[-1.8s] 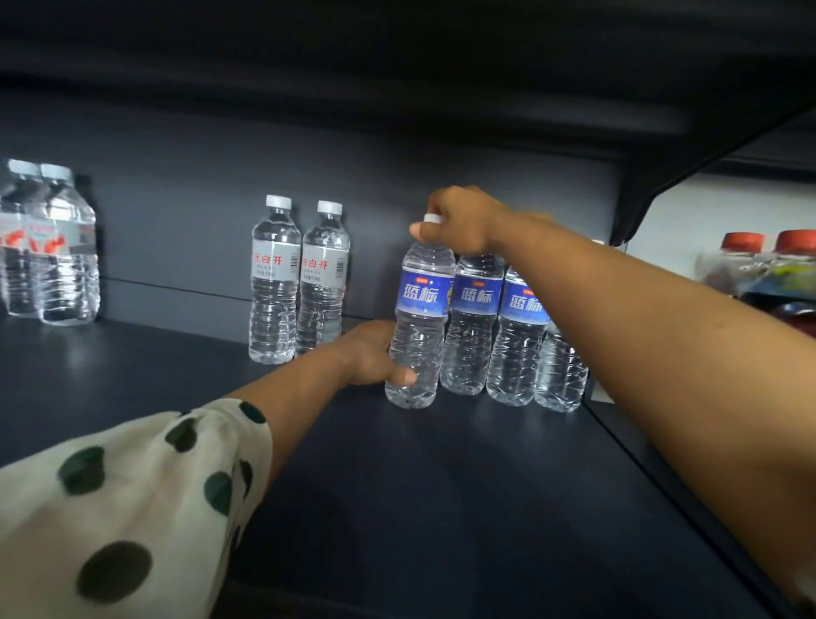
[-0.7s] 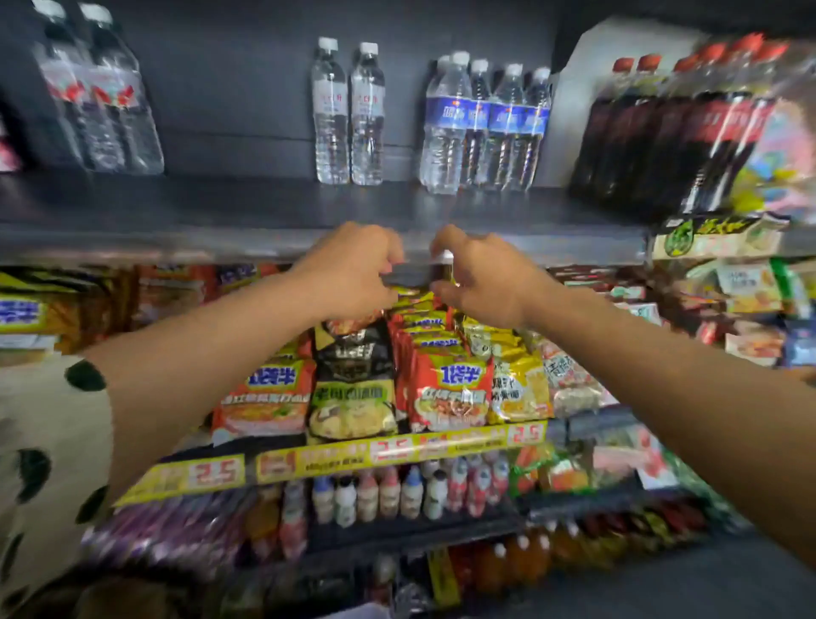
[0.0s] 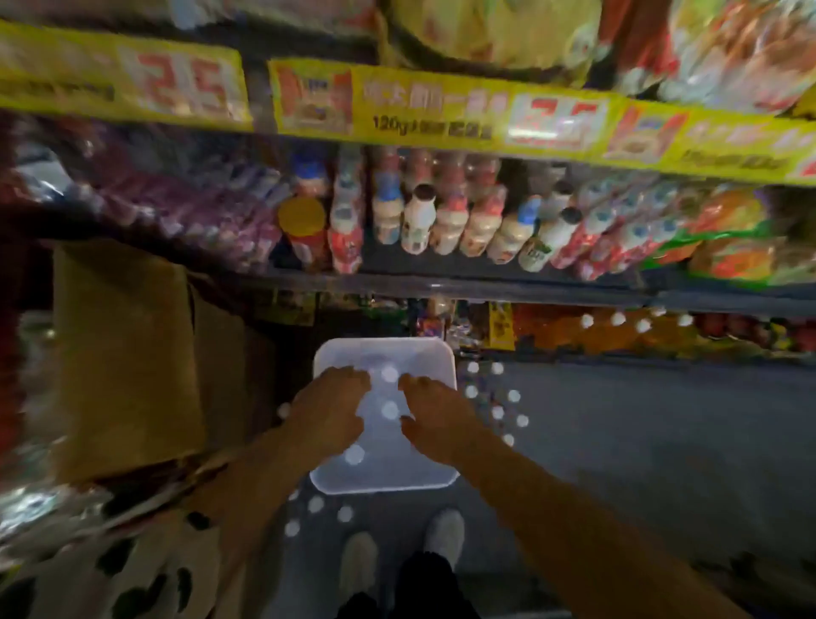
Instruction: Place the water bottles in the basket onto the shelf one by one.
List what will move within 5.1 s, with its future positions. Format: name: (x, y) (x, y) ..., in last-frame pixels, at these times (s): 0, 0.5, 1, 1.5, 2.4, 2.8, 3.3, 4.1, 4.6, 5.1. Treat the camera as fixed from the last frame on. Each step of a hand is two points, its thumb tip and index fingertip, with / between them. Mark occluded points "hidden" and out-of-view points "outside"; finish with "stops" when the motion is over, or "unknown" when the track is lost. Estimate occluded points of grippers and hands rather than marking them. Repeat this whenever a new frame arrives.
blue-label water bottle: (390, 413) (410, 401) (448, 379) hidden hidden hidden hidden hidden hidden hidden
left hand: (362, 410)/(369, 382) (355, 424)/(356, 395) (406, 448)/(453, 346) unknown
right hand: (401, 406)/(400, 367) (383, 407)/(380, 389) (468, 342)/(486, 312) unknown

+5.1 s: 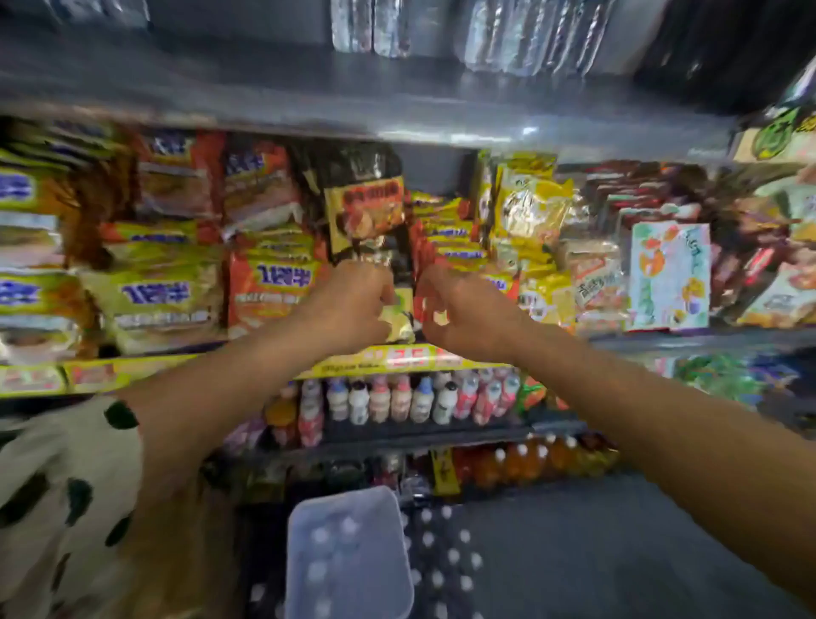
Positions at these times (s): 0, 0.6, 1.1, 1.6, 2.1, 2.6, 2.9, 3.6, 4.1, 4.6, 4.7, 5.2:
blue-label water bottle: (348, 532) (348, 532) (343, 532) (378, 436) (495, 235) outside outside outside outside outside outside outside
left hand: (385, 326)/(389, 305) (324, 543)/(326, 526) (322, 556)/(321, 532) (374, 501)/(387, 449) (478, 344)/(499, 300) (655, 14)/outside (624, 43)/(629, 22) (598, 51)/(575, 48) (584, 42)/(571, 33) (590, 24)/(572, 20) (592, 9)/(576, 5) (522, 162)/(527, 139)
right hand: (425, 326)/(425, 294) (348, 535)/(346, 500) (344, 532)/(339, 511) (391, 402)/(388, 387) (497, 164)/(549, 137) outside outside outside outside outside outside (588, 138)/(591, 98)

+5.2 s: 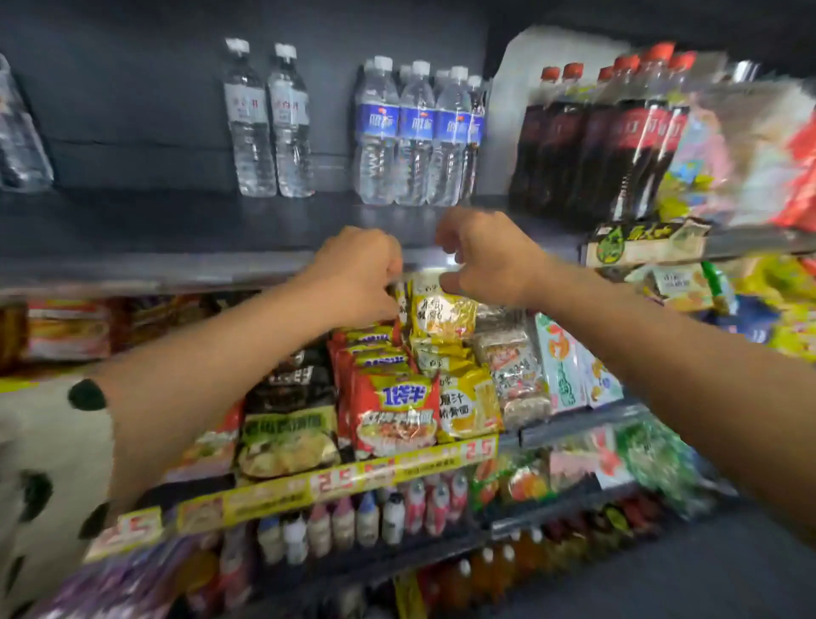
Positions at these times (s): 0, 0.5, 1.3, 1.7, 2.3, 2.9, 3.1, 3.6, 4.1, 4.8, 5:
blue-label water bottle: hidden hidden outside outside (364, 370) (553, 104) (534, 128) (514, 149) (496, 143) (483, 139) (486, 139)
left hand: (389, 303)/(393, 281) outside outside outside (398, 457)/(370, 411) (573, 211)/(534, 174) (555, 196)/(516, 166) (534, 197)/(499, 175) (488, 188)/(478, 184) (485, 194)/(471, 185) (481, 191)/(469, 182)
right hand: (443, 278)/(441, 245) outside outside outside/(253, 610) (322, 342)/(373, 327) (563, 50)/(565, 50) (553, 87)/(567, 77) (508, 108)/(515, 113) (489, 116)/(498, 104) (473, 112)/(484, 101) (475, 112)/(490, 98)

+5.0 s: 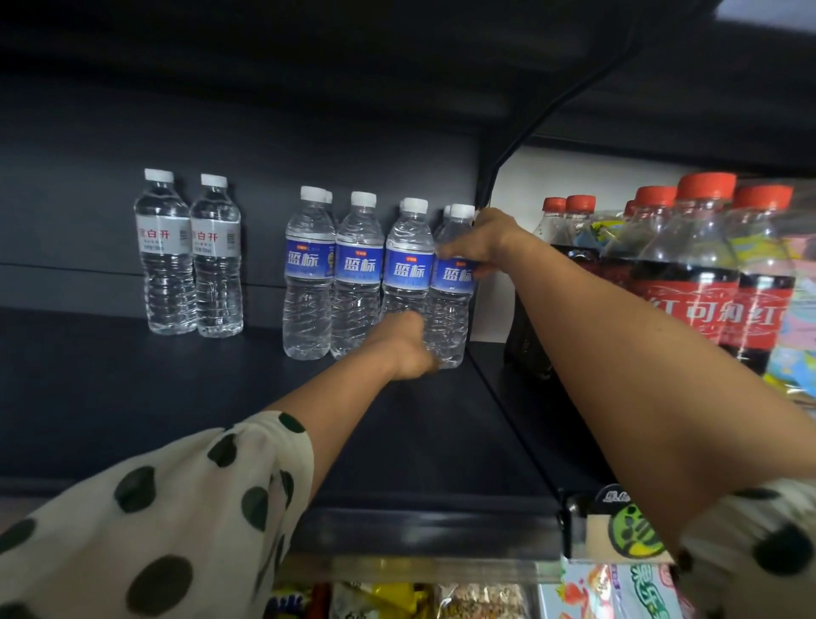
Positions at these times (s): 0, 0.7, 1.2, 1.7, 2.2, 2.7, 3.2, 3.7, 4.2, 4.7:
blue-label water bottle: hidden hidden hidden hidden hidden hidden outside hidden hidden (157, 285)
left hand: (435, 360)/(423, 343) (392, 337)/(391, 334) (395, 323)/(378, 317) outside outside outside outside unknown
right hand: (433, 254)/(460, 236) (441, 264)/(466, 247) (430, 277)/(453, 264) outside/(231, 583) outside outside outside unknown

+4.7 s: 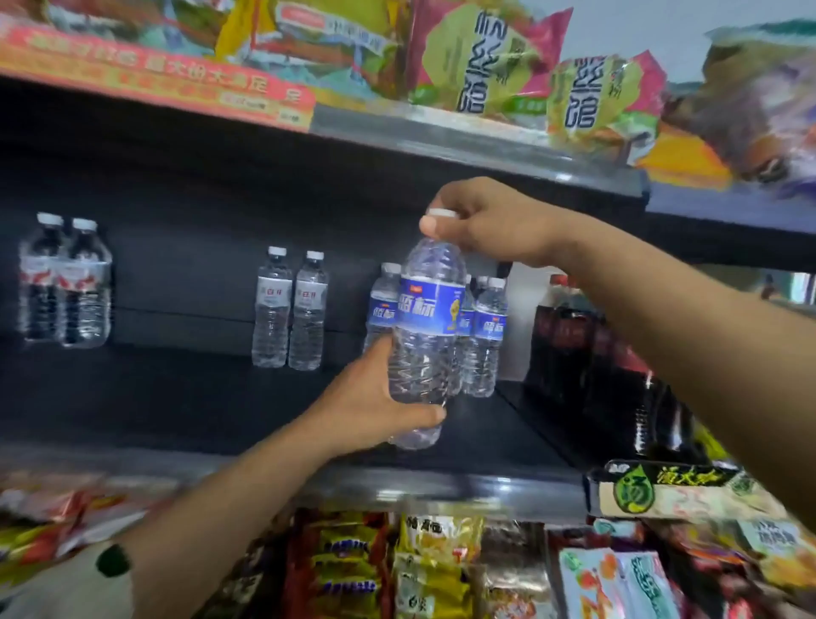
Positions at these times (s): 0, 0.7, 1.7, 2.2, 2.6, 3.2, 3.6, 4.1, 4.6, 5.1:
blue-label water bottle: (426, 329) (384, 335) (384, 332) (385, 325) stops
blue-label water bottle: outside outside outside outside outside outside outside outside outside (434, 336)
left hand: (450, 415)/(423, 355) (382, 396)/(380, 372) (385, 388)/(369, 365) (265, 469)/(277, 427) outside outside outside outside outside (450, 427)/(420, 391)
right hand: (422, 221)/(438, 234) (387, 271)/(386, 272) (383, 269)/(390, 266) (318, 420)/(321, 380) outside outside outside outside (177, 400)/(227, 418) (438, 220)/(456, 218)

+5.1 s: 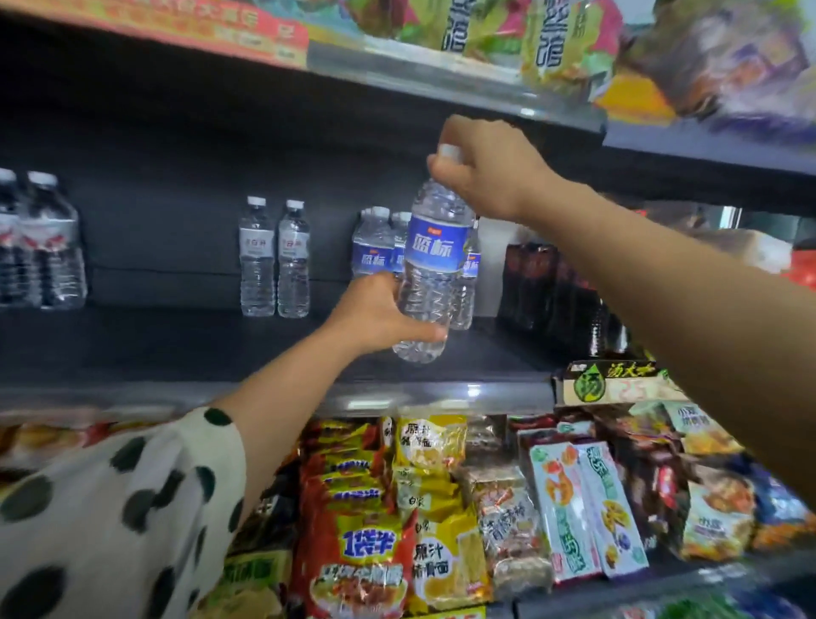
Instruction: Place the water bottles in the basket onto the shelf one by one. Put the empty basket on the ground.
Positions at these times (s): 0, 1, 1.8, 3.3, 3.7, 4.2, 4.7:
blue-label water bottle: (372, 255) (372, 255) (370, 273) hidden hidden hidden hidden
left hand: (449, 334)/(421, 309) (409, 320)/(397, 313) (382, 323)/(353, 301) outside outside outside outside
right hand: (432, 153)/(446, 152) (402, 218)/(406, 217) (409, 254)/(403, 214) outside outside outside outside

